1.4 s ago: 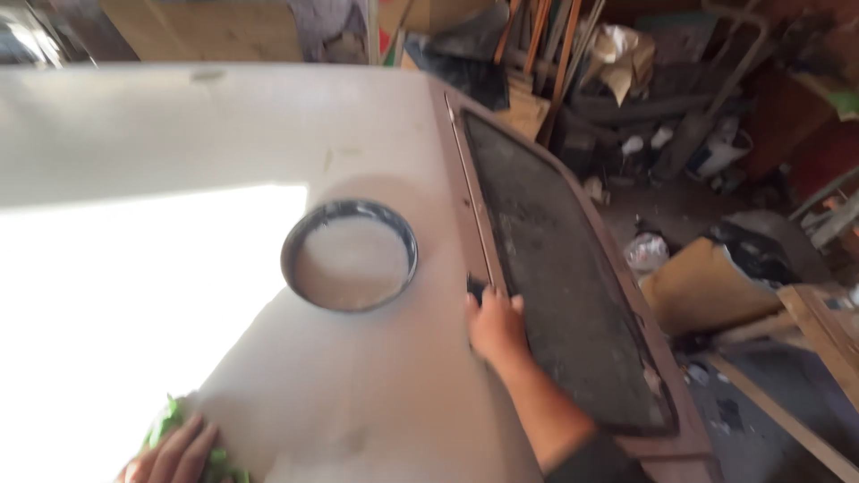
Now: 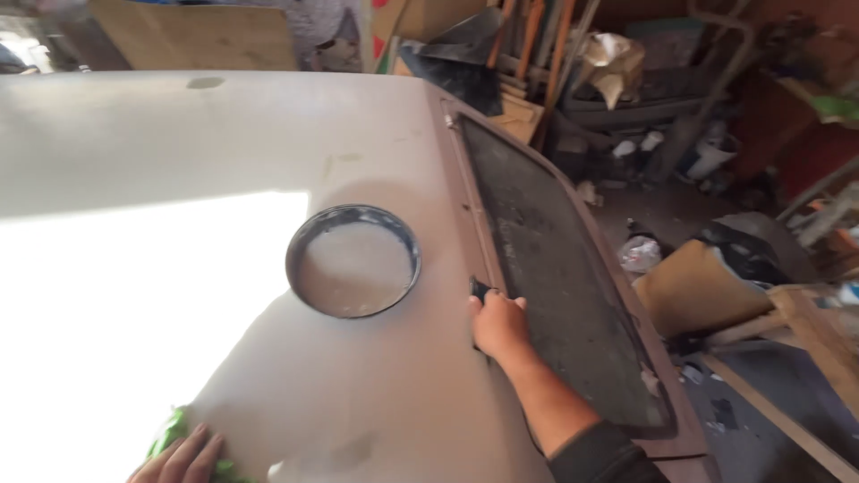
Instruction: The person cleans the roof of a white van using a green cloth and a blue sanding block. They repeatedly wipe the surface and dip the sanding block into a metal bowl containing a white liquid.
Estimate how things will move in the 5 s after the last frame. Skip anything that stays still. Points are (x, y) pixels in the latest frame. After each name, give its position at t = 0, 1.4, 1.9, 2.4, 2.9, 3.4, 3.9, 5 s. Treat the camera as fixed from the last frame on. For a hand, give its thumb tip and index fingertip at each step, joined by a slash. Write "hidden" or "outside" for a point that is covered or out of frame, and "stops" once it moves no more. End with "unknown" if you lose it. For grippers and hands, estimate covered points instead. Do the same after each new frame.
green cloth: (185, 445) (181, 441) (182, 443) (145, 430) (459, 320) (459, 377) (459, 338) outside
dark sandpaper sheet: (483, 297) (481, 302) (472, 323) (510, 455) outside outside outside outside
left hand: (217, 463)/(215, 441) (212, 456)/(208, 435) (223, 464)/(205, 426) (197, 462)/(196, 433) (473, 339)/(484, 295) (473, 384)/(481, 338) (467, 350)/(476, 321) outside
right hand: (471, 321)/(490, 317) (469, 320)/(490, 318) (466, 321)/(488, 310) (516, 474)/(511, 418) outside unknown

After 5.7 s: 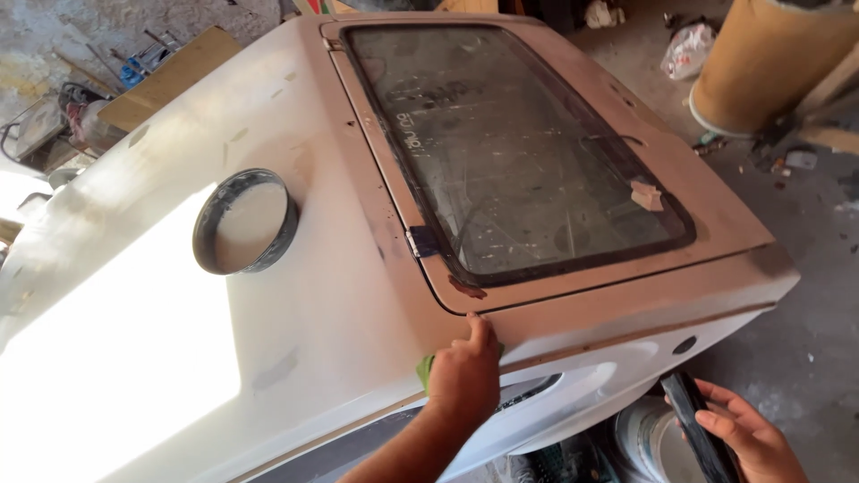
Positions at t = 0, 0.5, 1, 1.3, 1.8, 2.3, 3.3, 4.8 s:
green cloth: (443, 366) (390, 310) (398, 313) (400, 313) (392, 310) (383, 299) (344, 322) (280, 355)
dark sandpaper sheet: (698, 427) (707, 413) outside outside outside (498, 316) (452, 302) (454, 293)
left hand: (479, 367)/(478, 322) (417, 330)/(435, 306) (408, 320)/(400, 288) (410, 320)/(396, 290) (401, 316)/(389, 287) (398, 312)/(392, 279) (380, 340)/(374, 312) (320, 352)/(305, 337)
right hand: (706, 413)/(691, 387) (725, 416)/(699, 398) outside outside outside (509, 330)/(489, 301) (456, 309)/(456, 292) (444, 290)/(442, 277)

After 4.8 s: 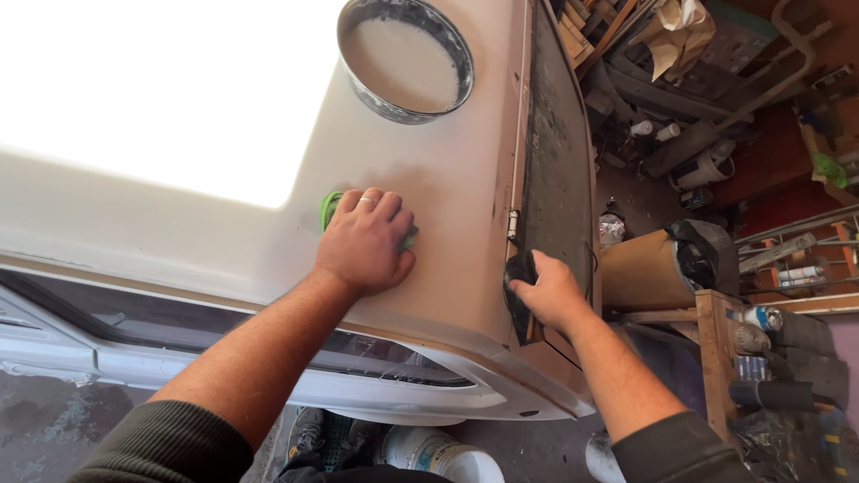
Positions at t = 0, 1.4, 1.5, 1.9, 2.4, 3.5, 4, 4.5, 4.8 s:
dark sandpaper sheet: (519, 293) (448, 221) (446, 220) (496, 188) (508, 261) (534, 259) (532, 273) (527, 262) (525, 263)
left hand: (406, 252)/(399, 225) (415, 249)/(412, 201) (416, 250)/(412, 197) (427, 253)/(405, 188) (417, 248)/(402, 197) (413, 250)/(401, 208) stops
right hand: (514, 284)/(518, 272) (461, 210)/(472, 193) (455, 205)/(474, 199) (518, 162)/(533, 160) (492, 270)/(511, 260) (515, 252)/(528, 249) (519, 254)/(526, 250) stops

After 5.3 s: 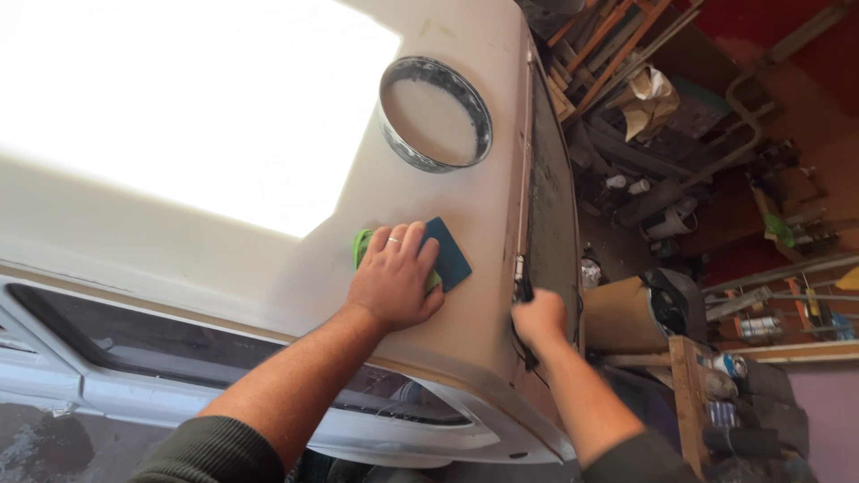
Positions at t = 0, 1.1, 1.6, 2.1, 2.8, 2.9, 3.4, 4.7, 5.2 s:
green cloth: (389, 258) (385, 255) (392, 257) (394, 251) (388, 261) (386, 259) (384, 256) (211, 170) (214, 172)
dark sandpaper sheet: (523, 311) (517, 342) (521, 356) (515, 345) (510, 325) (515, 300) (518, 292) (524, 253) (519, 241)
blue sanding block: (440, 255) (439, 253) (445, 253) (448, 247) (439, 257) (438, 256) (436, 250) (262, 142) (262, 143)
left hand: (436, 287)/(426, 246) (434, 289)/(425, 242) (435, 289)/(425, 243) (435, 286)/(426, 239) (433, 286)/(422, 238) (434, 288)/(423, 241) (441, 286)/(424, 236) (282, 184)/(226, 133) (285, 183)/(227, 132)
right hand: (518, 298)/(521, 295) (513, 339)/(518, 324) (523, 363)/(516, 347) (519, 358)/(513, 335) (506, 319)/(510, 317) (511, 311)/(513, 308) (514, 284)/(517, 280) (517, 233)/(519, 232) (512, 226)/(516, 224)

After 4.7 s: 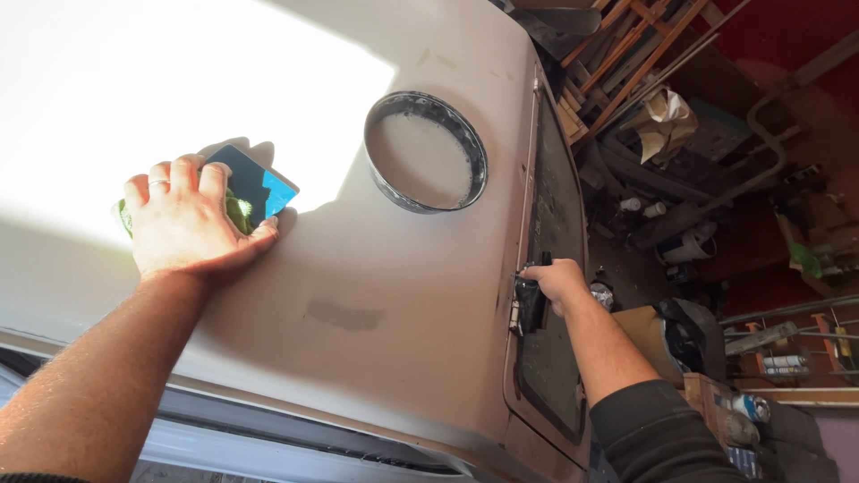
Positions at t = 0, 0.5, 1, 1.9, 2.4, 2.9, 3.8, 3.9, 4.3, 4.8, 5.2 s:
dark sandpaper sheet: (532, 295) (525, 284) (533, 285) (524, 286) (527, 269) (522, 265) (522, 227) (524, 237) (528, 187) (533, 154) (538, 148)
right hand: (524, 274)/(526, 272) (519, 267)/(524, 265) (522, 279)/(528, 272) (519, 279)/(524, 274) (524, 270)/(528, 269) (521, 266)/(528, 265) (523, 229)/(528, 231) (524, 226)/(528, 229) (530, 211)/(536, 210) (529, 174)/(535, 174) (532, 170)/(540, 170)

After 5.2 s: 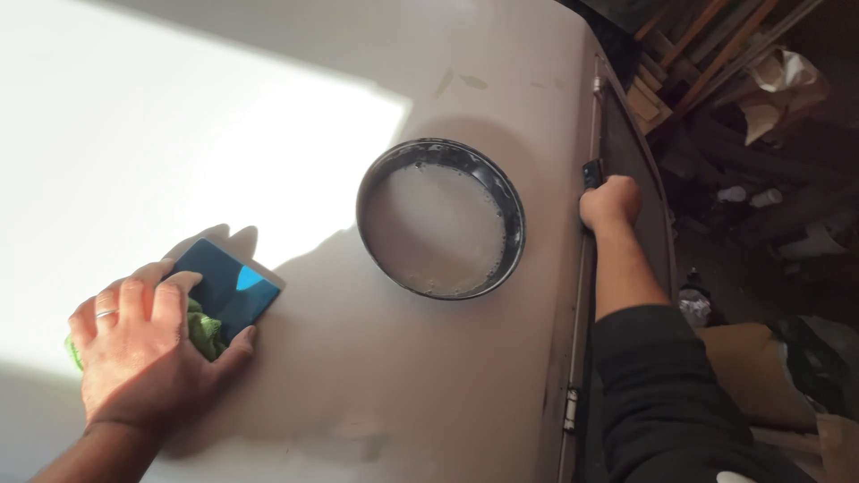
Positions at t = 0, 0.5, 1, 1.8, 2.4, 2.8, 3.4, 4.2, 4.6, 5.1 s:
green cloth: (168, 335) (163, 344) (146, 342) (158, 336) (165, 335) (163, 351) (178, 341) (183, 338) (158, 353) (166, 342)
dark sandpaper sheet: (592, 180) (586, 200) (573, 345) (424, 200) (529, 273) (553, 230) (574, 207) (573, 237) (555, 186) (565, 188)
blue sanding block: (225, 286) (222, 292) (216, 294) (218, 297) (220, 294) (217, 308) (229, 296) (238, 294) (212, 305) (221, 295)
right hand: (586, 207)/(596, 205) (587, 225)/(597, 223) (568, 345)/(578, 338) (450, 224)/(441, 213) (509, 288)/(552, 254) (529, 243)/(569, 218) (517, 252)/(570, 208) (524, 254)/(576, 210) (515, 228)/(563, 181) (522, 227)/(576, 192)

